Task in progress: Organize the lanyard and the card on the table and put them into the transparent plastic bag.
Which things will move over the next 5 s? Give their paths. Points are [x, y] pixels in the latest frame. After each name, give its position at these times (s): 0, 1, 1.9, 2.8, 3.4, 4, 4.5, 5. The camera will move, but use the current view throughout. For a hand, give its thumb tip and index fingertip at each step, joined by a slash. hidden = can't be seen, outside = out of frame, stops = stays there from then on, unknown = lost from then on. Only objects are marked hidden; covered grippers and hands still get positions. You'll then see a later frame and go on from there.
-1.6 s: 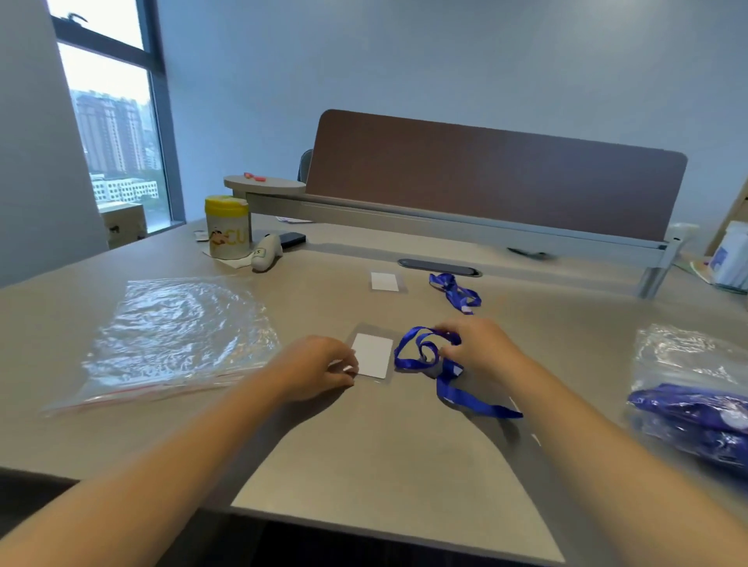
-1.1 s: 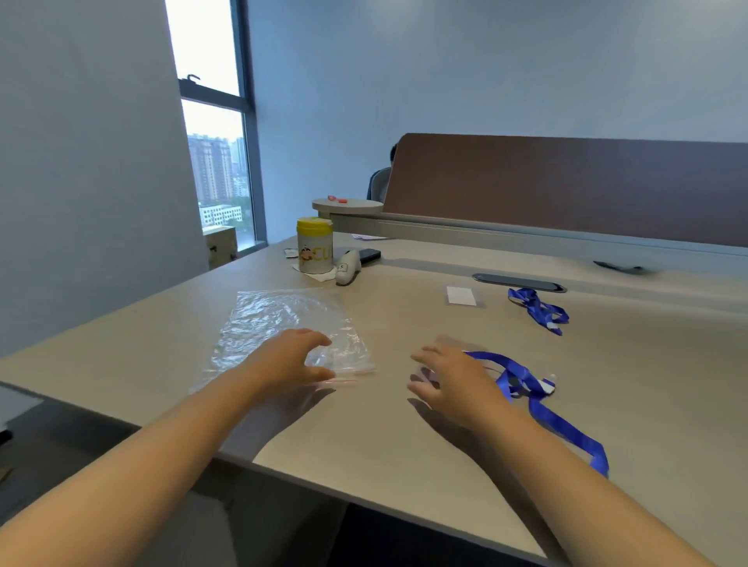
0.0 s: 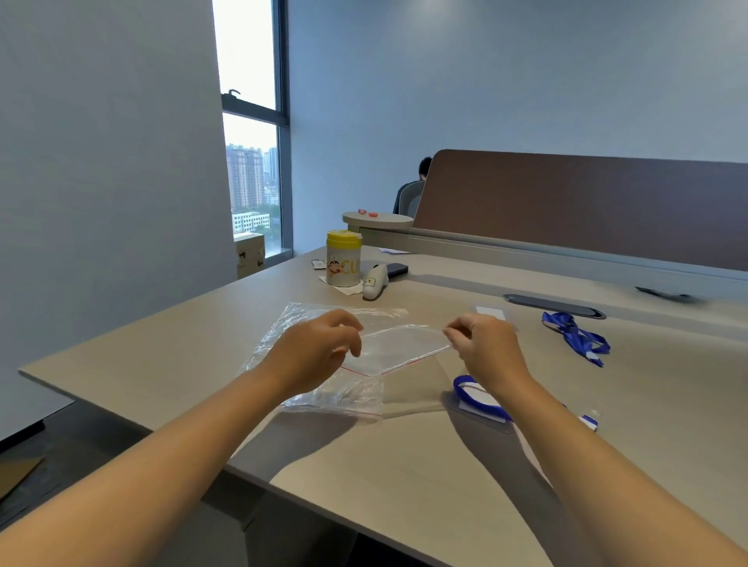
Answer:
blue lanyard: [491, 403] [491, 403] [543, 422] [576, 405] [625, 264] [567, 296] [523, 360] [525, 374]
transparent zip bag: [368, 345] [450, 352] [463, 341] [476, 334] [503, 317] [512, 316] [509, 317] [512, 329]
left hand: [349, 346]/[359, 346] [440, 379]/[448, 318] [449, 369]/[461, 307] [452, 361]/[464, 300] [503, 328]/[513, 277] [523, 318]/[530, 273] [507, 324]/[508, 274] [500, 347]/[500, 286]
right hand: [443, 323]/[441, 322] [548, 423]/[562, 386] [533, 422]/[522, 402] [555, 381]/[550, 382] [606, 233]/[610, 231] [545, 271]/[542, 266] [571, 335]/[582, 345] [549, 385]/[553, 387]

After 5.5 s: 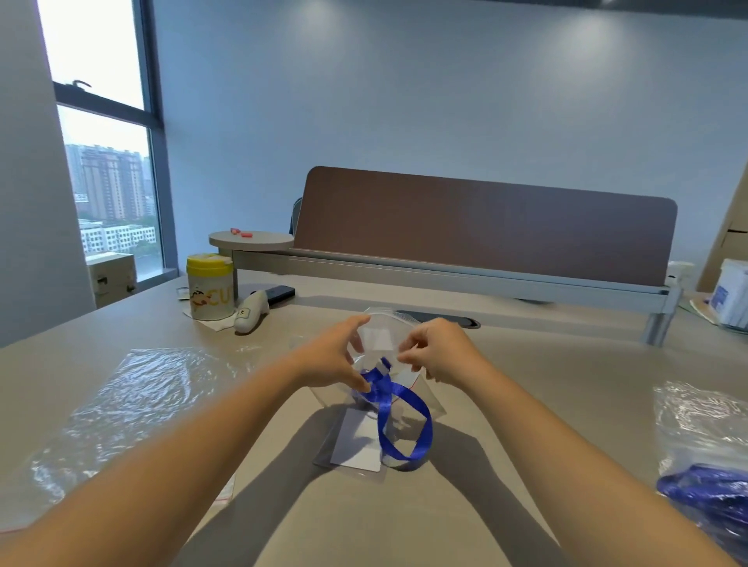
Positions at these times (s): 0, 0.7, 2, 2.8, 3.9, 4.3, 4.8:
blue lanyard: [389, 403] [387, 411] [376, 407] [376, 362] [314, 373] [329, 374] [335, 372]
white card in clear holder: [359, 440] [359, 440] [359, 440] [359, 440] [364, 434] [393, 393] [412, 298]
transparent zip bag: [368, 357] [375, 361] [375, 363] [365, 366] [316, 361] [335, 360] [345, 350]
left hand: [371, 382]/[372, 311] [366, 393]/[360, 321] [364, 392]/[361, 323] [364, 380]/[367, 310] [311, 397]/[303, 319] [328, 395]/[320, 319] [362, 359]/[366, 289]
right hand: [396, 350]/[395, 349] [391, 478]/[396, 439] [395, 420]/[400, 422] [393, 316]/[384, 312] [355, 460]/[361, 407] [399, 391]/[394, 389] [437, 299]/[442, 301]

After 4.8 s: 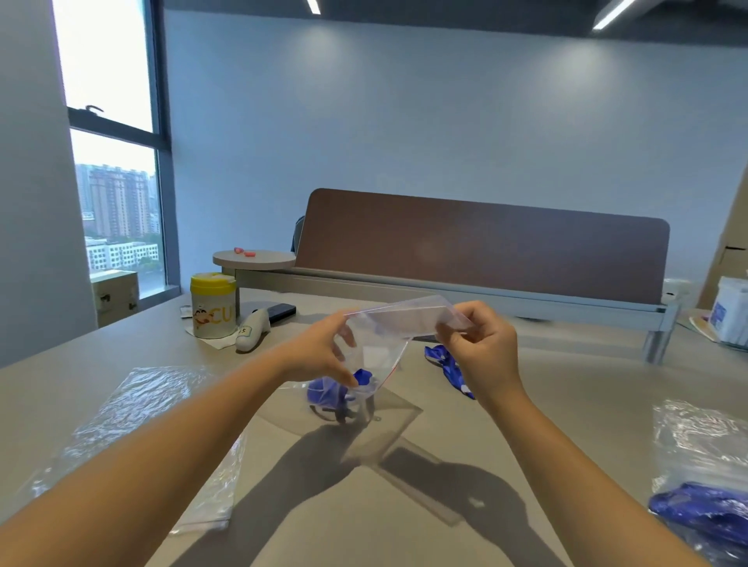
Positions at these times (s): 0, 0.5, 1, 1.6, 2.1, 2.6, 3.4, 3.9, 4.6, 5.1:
blue lanyard: [334, 390] [337, 381] [330, 382] [315, 386] [337, 395] [383, 428] [616, 470] outside outside outside
white card in clear holder: [409, 318] [391, 322] [392, 342] [344, 388] [370, 382] [426, 416] [709, 436] outside outside hidden
transparent zip bag: [345, 368] [347, 360] [348, 364] [343, 366] [366, 348] [408, 351] [542, 354] [734, 411] [696, 526] outside
left hand: [361, 378]/[366, 308] [361, 358]/[368, 297] [359, 347]/[369, 293] [354, 345]/[353, 287] [332, 286]/[330, 236] [356, 326]/[358, 329] [526, 228]/[532, 214] outside/[746, 264] [679, 420]/[645, 387] [499, 419]/[498, 390]
right hand: [434, 319]/[438, 321] [413, 312]/[408, 313] [409, 309]/[393, 313] [408, 345]/[398, 341] [422, 288]/[438, 286] [474, 277]/[489, 278] outside/[745, 246] outside outside [573, 410]/[568, 386]

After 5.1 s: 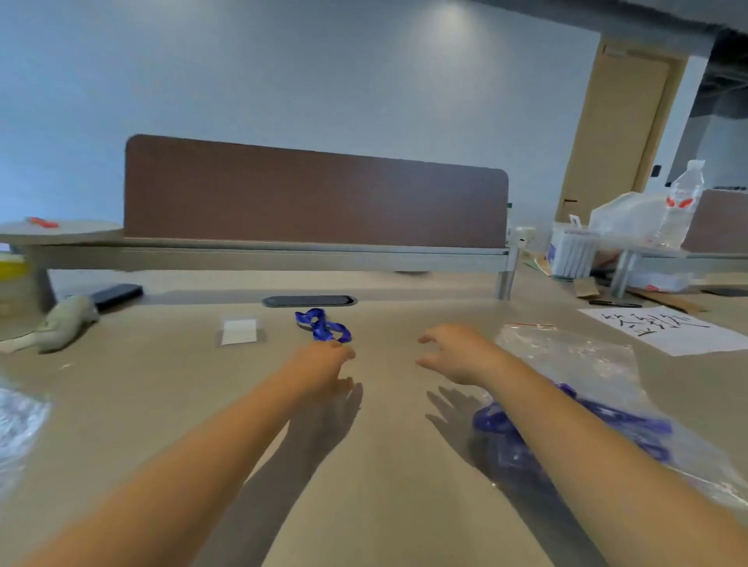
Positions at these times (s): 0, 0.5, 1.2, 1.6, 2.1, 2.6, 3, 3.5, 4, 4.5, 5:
blue lanyard: [323, 326] [312, 325] [270, 408] [229, 472] stops
white card in clear holder: [240, 332] [245, 330] [171, 422] [93, 470] [93, 470] [93, 470] [93, 470] [93, 470] [93, 470] [91, 489] [187, 373]
transparent zip bag: [18, 433] [18, 433] [18, 433] [18, 433] outside outside outside outside [5, 427] [59, 413] [136, 362]
left hand: [354, 374]/[356, 345] [263, 345]/[251, 315] [202, 477]/[197, 416] [27, 538]/[30, 441] outside outside outside outside outside [24, 460]/[3, 370] [100, 421]/[95, 322]
right hand: [414, 352]/[415, 331] [307, 350]/[321, 322] [278, 445]/[286, 417] [197, 488]/[222, 406] [91, 508]/[128, 470] [99, 495]/[125, 455] [62, 457]/[78, 445] [29, 443]/[45, 435] [117, 468]/[154, 393] [140, 482]/[174, 466] [260, 348]/[249, 343]

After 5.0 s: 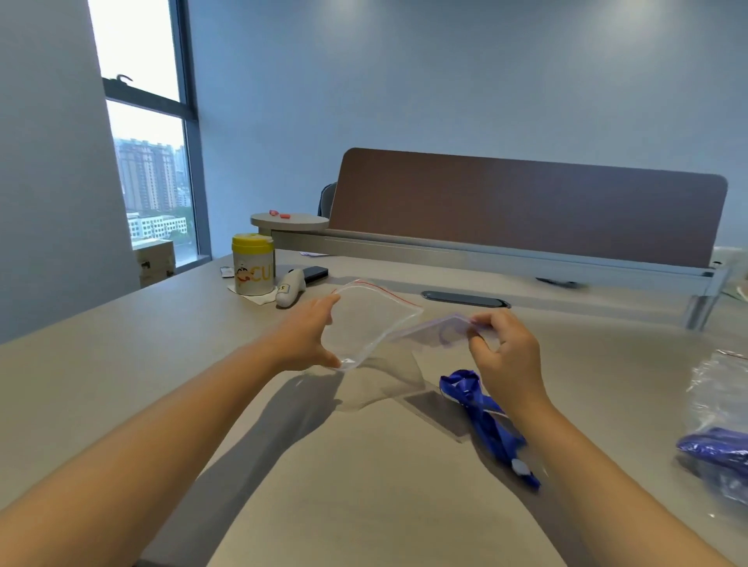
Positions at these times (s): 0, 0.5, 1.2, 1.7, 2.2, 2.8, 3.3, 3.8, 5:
blue lanyard: [485, 419] [485, 419] [485, 419] [496, 423] [497, 407] [527, 315] [455, 341] [454, 366] [427, 346]
white card in clear holder: [442, 332] [439, 275] [414, 319] [420, 368] [418, 361] [431, 352] [433, 355] [423, 354] [410, 344]
transparent zip bag: [356, 324] [386, 326] [398, 330] [405, 347] [403, 346] [421, 338] [417, 345] [422, 343] [416, 342]
left hand: [346, 360]/[343, 288] [377, 343]/[380, 278] [393, 341]/[397, 283] [409, 376]/[407, 304] [405, 367]/[400, 300] [429, 341]/[424, 282] [428, 347]/[425, 286] [425, 360]/[418, 296] [399, 350]/[410, 296]
right hand: [472, 327]/[461, 321] [472, 275]/[471, 271] [429, 306]/[425, 289] [464, 408]/[492, 383] [479, 396]/[478, 402] [493, 297]/[492, 302] [438, 325]/[441, 308] [455, 397]/[471, 387] [467, 332]/[466, 332]

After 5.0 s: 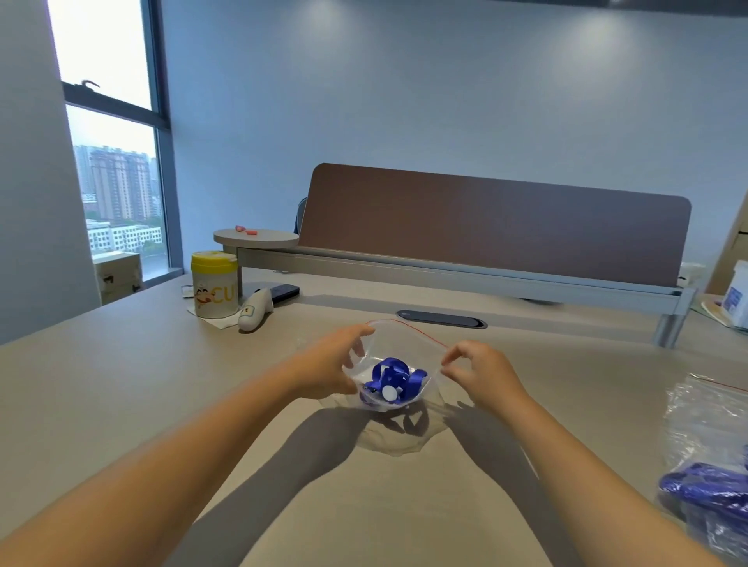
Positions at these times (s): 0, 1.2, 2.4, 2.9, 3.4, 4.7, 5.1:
blue lanyard: [394, 382] [394, 381] [726, 455] [733, 456] [706, 511] [717, 385] outside
white card in clear holder: [376, 380] [419, 420] outside outside outside outside outside
transparent zip bag: [388, 368] [425, 338] outside outside outside outside outside
stack of bagged blue lanyards: [706, 491] [706, 491] [706, 491] [706, 491] [706, 491] outside outside
left hand: [365, 384]/[378, 324] [366, 293]/[377, 302] [659, 217]/[674, 233] [718, 346]/[723, 351] [710, 412]/[664, 420] [728, 284]/[737, 293] outside
right hand: [439, 362]/[438, 361] [484, 292]/[474, 313] outside outside outside outside outside

